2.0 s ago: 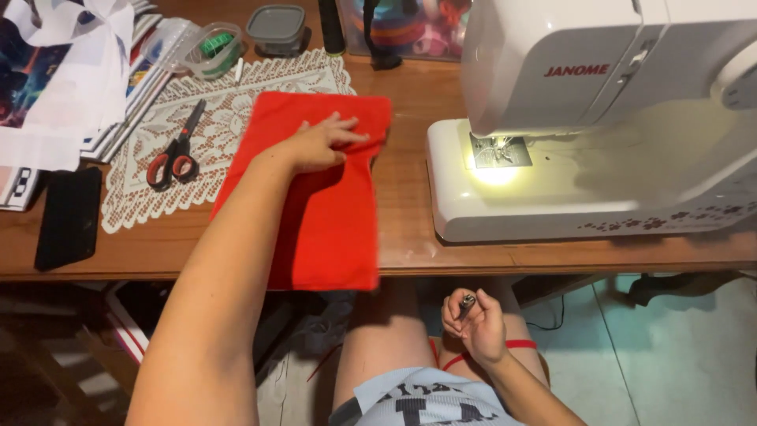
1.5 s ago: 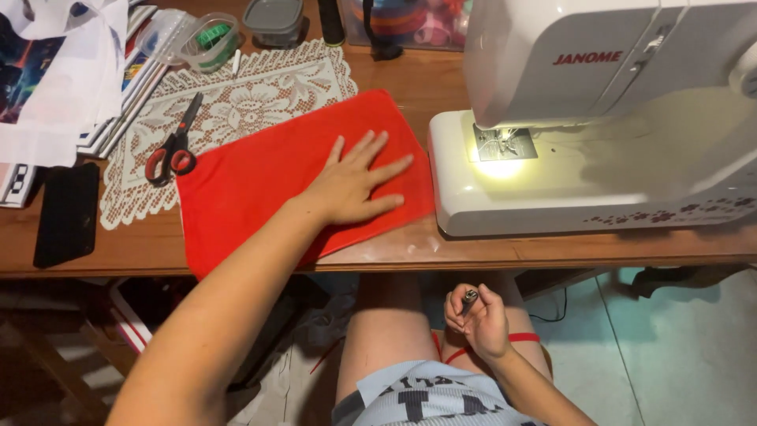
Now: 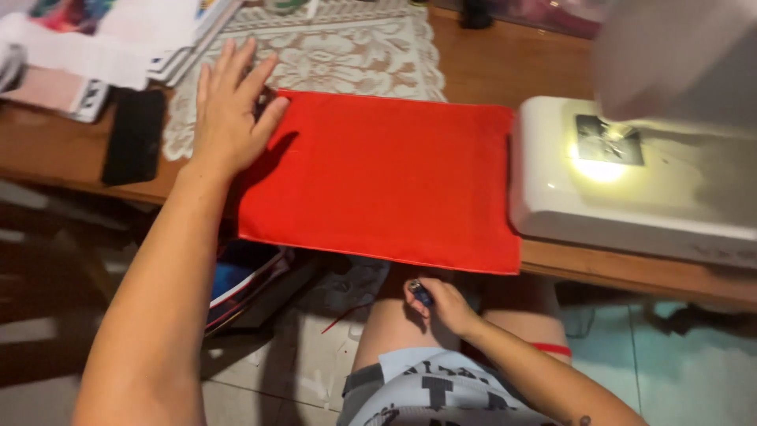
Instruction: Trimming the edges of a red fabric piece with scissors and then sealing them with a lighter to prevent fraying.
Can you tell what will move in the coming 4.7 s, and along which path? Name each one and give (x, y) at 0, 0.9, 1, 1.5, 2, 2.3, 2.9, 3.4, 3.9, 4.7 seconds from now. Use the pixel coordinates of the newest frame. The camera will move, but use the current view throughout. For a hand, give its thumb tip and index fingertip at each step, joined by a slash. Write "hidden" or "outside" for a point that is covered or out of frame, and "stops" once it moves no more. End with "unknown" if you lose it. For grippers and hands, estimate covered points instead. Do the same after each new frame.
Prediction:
small blue lighter: (420, 293) (271, 253) (270, 253) (262, 252) (274, 253) (278, 254) (290, 255) (299, 256) (311, 258) (329, 260)
left hand: (287, 103)/(280, 62) (271, 136)/(248, 80) (271, 136)/(249, 81) (269, 134)/(247, 82) (268, 132)/(247, 82) (267, 131)/(247, 82) (266, 130)/(246, 81) stops
right hand: (420, 276)/(409, 302) (262, 236)/(268, 261) (259, 236)/(264, 262) (253, 235)/(255, 259) (266, 240)/(267, 261) (272, 232)/(271, 262) (283, 234)/(283, 264) (294, 234)/(291, 265) (306, 238)/(303, 268) (326, 242)/(320, 270)

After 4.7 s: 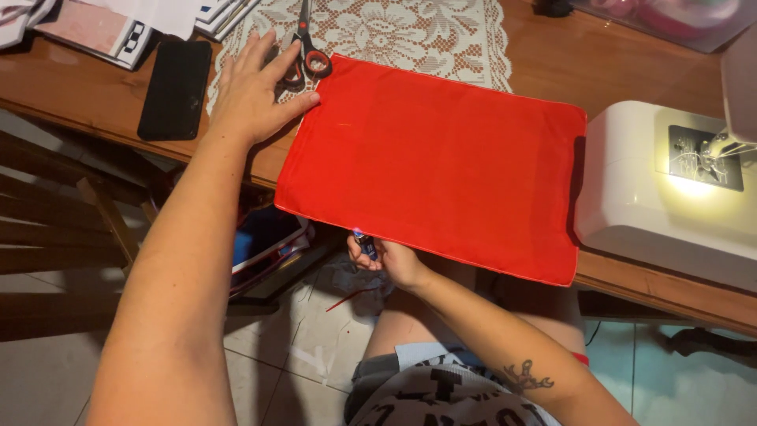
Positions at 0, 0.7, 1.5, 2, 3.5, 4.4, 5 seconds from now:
small blue lighter: (367, 246) (385, 251) (404, 256) (419, 261) (450, 272) (472, 277) (484, 281)
right hand: (366, 227)/(356, 255) (386, 233)/(375, 261) (407, 240)/(397, 269) (421, 245)/(410, 273) (455, 257)/(442, 285) (478, 265)/(462, 291) (488, 276)/(474, 294)

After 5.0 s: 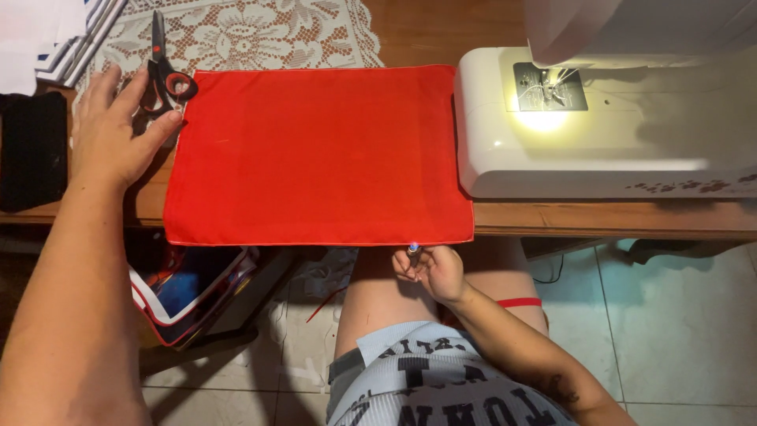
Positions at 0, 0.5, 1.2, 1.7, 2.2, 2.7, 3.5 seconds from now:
small blue lighter: (415, 254) (429, 254) (453, 253) (464, 250) (362, 252) (261, 44) (287, 11)
left hand: (175, 115)/(144, 70) (175, 115)/(143, 70) (174, 115)/(143, 71) (172, 118)/(140, 72) (155, 104)/(131, 65) (137, 101)/(138, 85) (476, 218)/(510, 173)
right hand: (419, 248)/(410, 270) (435, 248)/(424, 269) (460, 242)/(447, 265) (469, 245)/(453, 266) (354, 264)/(343, 255) (267, 42)/(262, 28) (594, 193)/(625, 148)

